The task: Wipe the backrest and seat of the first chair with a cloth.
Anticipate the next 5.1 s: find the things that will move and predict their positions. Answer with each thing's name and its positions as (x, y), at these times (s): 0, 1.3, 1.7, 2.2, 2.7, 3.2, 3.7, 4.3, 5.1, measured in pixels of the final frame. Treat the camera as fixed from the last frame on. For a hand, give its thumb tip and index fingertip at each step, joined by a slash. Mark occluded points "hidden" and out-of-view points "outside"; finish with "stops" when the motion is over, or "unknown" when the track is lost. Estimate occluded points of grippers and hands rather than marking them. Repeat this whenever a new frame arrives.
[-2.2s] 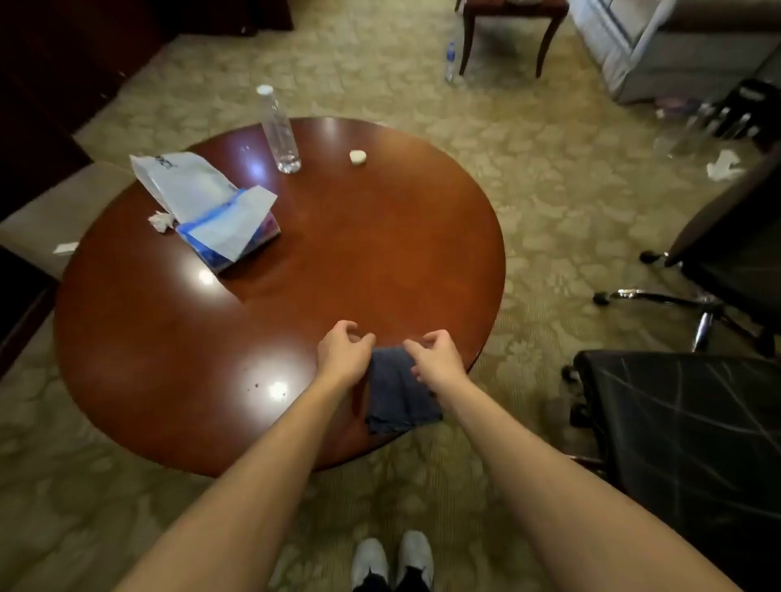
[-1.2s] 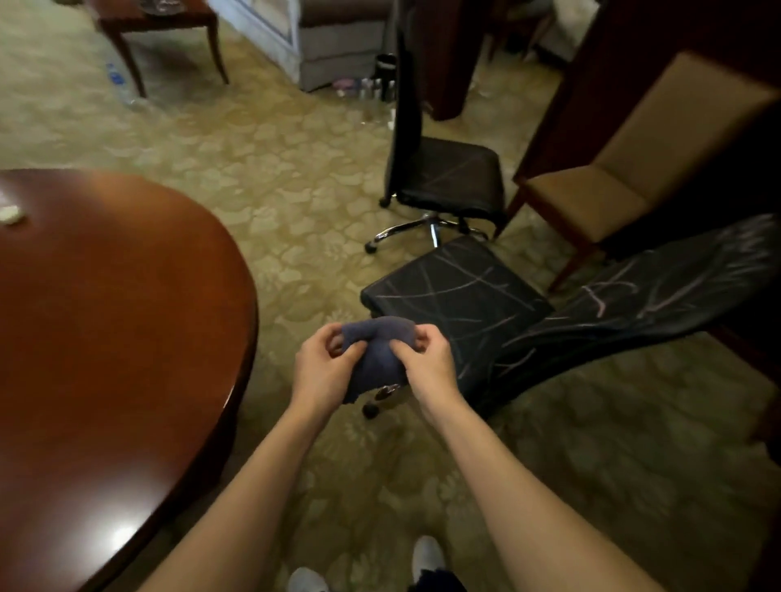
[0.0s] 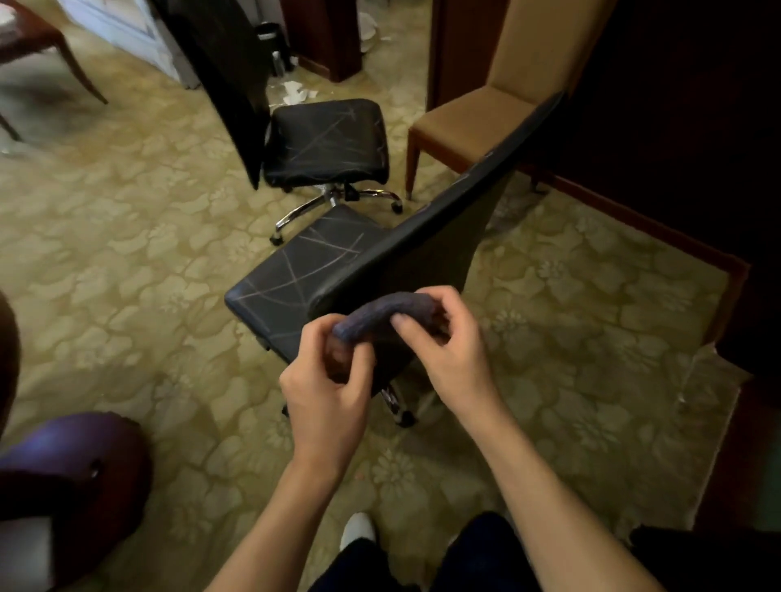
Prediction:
dark blue-gray cloth: (382, 320) (371, 360) (387, 353) (375, 346) (375, 359) (374, 360) (367, 356) (407, 337) (514, 254)
left hand: (363, 339)/(352, 324) (336, 328)/(320, 331) (349, 315)/(330, 327) (347, 318)/(335, 336) (343, 335)/(328, 344) (340, 333)/(322, 341) (330, 332)/(320, 348) (380, 324)/(368, 338) (489, 254)/(488, 271)
right hand: (396, 318)/(407, 304) (369, 307)/(380, 286) (381, 300)/(399, 280) (365, 298)/(384, 297) (364, 318)/(380, 314) (366, 319)/(382, 313) (358, 318)/(372, 308) (408, 308)/(414, 303) (503, 226)/(508, 220)

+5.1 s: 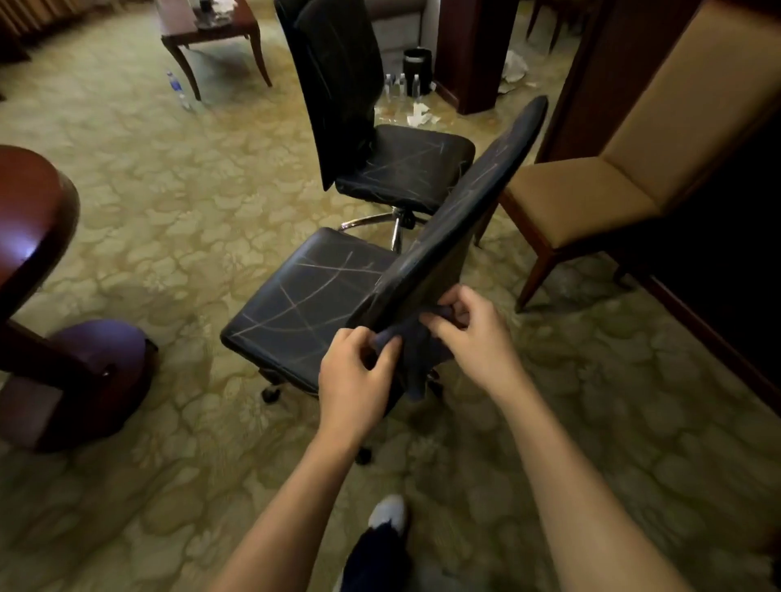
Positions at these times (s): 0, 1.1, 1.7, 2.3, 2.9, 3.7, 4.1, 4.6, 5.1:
dark blue-gray cloth: (414, 348) (504, 251) (529, 196) (518, 160) (510, 147) (494, 157) (490, 191) (496, 159) (496, 182)
left hand: (394, 336)/(382, 354) (494, 256)/(490, 268) (518, 201)/(522, 213) (517, 165)/(512, 177) (512, 147)/(511, 158) (499, 150)/(498, 171) (490, 188)/(487, 206) (497, 155)/(504, 173) (501, 182)/(502, 200)
right hand: (422, 313)/(435, 309) (501, 229)/(499, 219) (518, 174)/(511, 169) (510, 144)/(502, 142) (500, 128)/(497, 125) (489, 136)/(485, 136) (485, 170)/(483, 169) (492, 139)/(485, 141) (491, 161)/(486, 161)

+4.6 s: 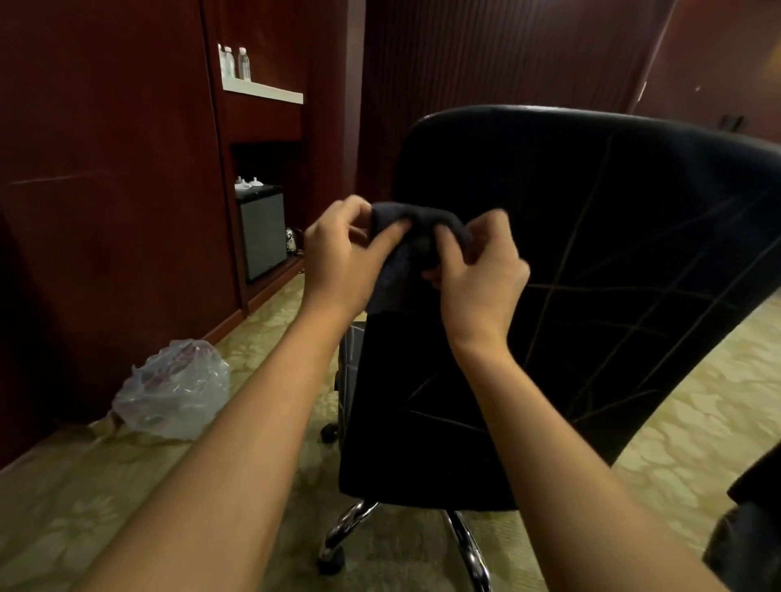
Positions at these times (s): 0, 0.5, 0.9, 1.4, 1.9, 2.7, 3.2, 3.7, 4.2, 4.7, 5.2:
dark blue-gray cloth: (412, 247) (399, 294) (381, 354) (386, 370) (380, 454) (363, 496) (355, 421) (363, 469) (381, 443) (404, 290) (397, 327)
left hand: (402, 222)/(373, 237) (382, 272)/(362, 290) (370, 336)/(360, 341) (375, 356)/(364, 362) (367, 437)/(362, 452) (345, 498)/(344, 494) (335, 418)/(329, 412) (346, 468)/(343, 464) (361, 436)/(357, 435) (375, 288)/(372, 289) (371, 325)/(367, 322)
right hand: (442, 225)/(459, 240) (430, 267)/(446, 283) (408, 339)/(421, 351) (408, 346)/(425, 355) (401, 436)/(412, 444) (383, 493)/(392, 499) (377, 419)/(384, 431) (385, 463)/(391, 470) (402, 438)/(409, 442) (433, 288)/(448, 291) (425, 315)/(434, 325)

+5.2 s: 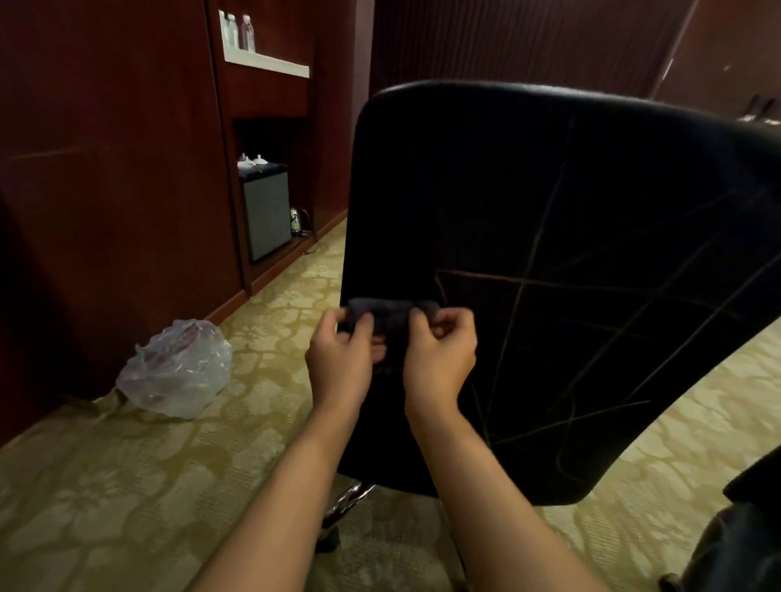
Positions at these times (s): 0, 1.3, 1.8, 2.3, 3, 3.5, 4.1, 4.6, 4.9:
dark blue-gray cloth: (390, 319) (427, 268) (470, 150) (424, 335) (412, 380) (427, 329) (393, 470) (391, 557) (400, 532)
left hand: (364, 316)/(360, 313) (406, 264)/(395, 265) (432, 149)/(421, 158) (399, 329)/(391, 329) (397, 380)/(393, 380) (407, 325)/(399, 326) (379, 482)/(371, 467) (375, 551)/(371, 557) (383, 525)/(384, 517)
right hand: (420, 308)/(429, 318) (462, 260)/(472, 276) (513, 141)/(537, 148) (451, 327)/(461, 340) (433, 374)/(449, 386) (447, 326)/(463, 334) (409, 477)/(420, 481) (408, 550)/(423, 552) (417, 530)/(423, 524)

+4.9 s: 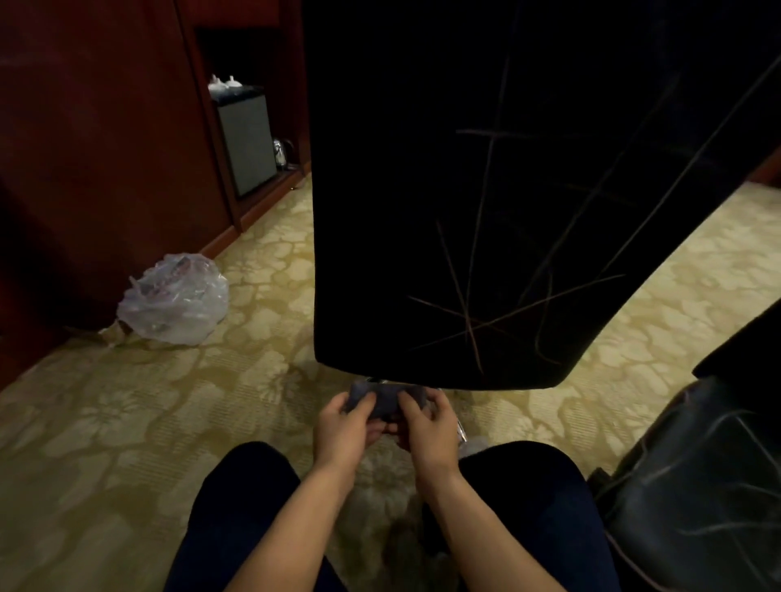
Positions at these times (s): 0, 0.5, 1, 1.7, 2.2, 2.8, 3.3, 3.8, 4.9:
dark blue-gray cloth: (387, 399) (387, 376) (392, 315) (396, 368) (409, 351) (410, 305) (398, 326) (413, 336) (446, 377)
left hand: (371, 394)/(372, 389) (374, 373)/(372, 367) (372, 321)/(370, 312) (381, 367)/(378, 363) (392, 353)/(389, 348) (388, 306)/(386, 299) (380, 326)/(375, 322) (397, 335)/(393, 327) (432, 377)/(427, 375)
right hand: (401, 396)/(408, 392) (399, 378)/(402, 377) (408, 318)/(420, 318) (406, 371)/(413, 373) (421, 345)/(430, 351) (431, 304)/(438, 308) (413, 325)/(412, 336) (427, 337)/(432, 346) (460, 375)/(457, 378)

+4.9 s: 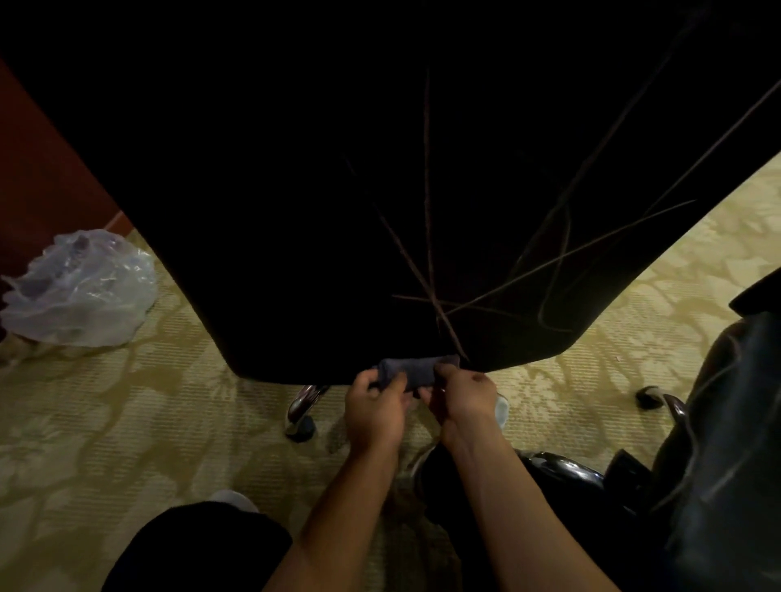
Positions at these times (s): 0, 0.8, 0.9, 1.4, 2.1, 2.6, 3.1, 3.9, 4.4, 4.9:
dark blue-gray cloth: (417, 372) (447, 361) (446, 365) (449, 376) (508, 353) (551, 332) (514, 378) (457, 372) (461, 370) (545, 210)
black swivel office chair: (403, 159) (403, 159) (403, 159) (403, 159) (403, 159) (417, 184) (423, 169) (353, 105) (358, 77) (340, 34)
left hand: (398, 376)/(392, 372) (428, 361)/(421, 359) (428, 364)/(420, 364) (435, 377)/(427, 377) (499, 355)/(493, 353) (536, 340)/(527, 339) (493, 373)/(480, 369) (429, 350)/(421, 346) (436, 361)/(426, 349) (483, 204)/(476, 195)
right hand: (436, 368)/(433, 370) (466, 352)/(479, 356) (463, 356)/(473, 360) (473, 370)/(476, 370) (528, 344)/(536, 341) (568, 320)/(578, 322) (535, 376)/(542, 391) (490, 371)/(502, 393) (484, 369)/(480, 386) (616, 203)/(600, 222)

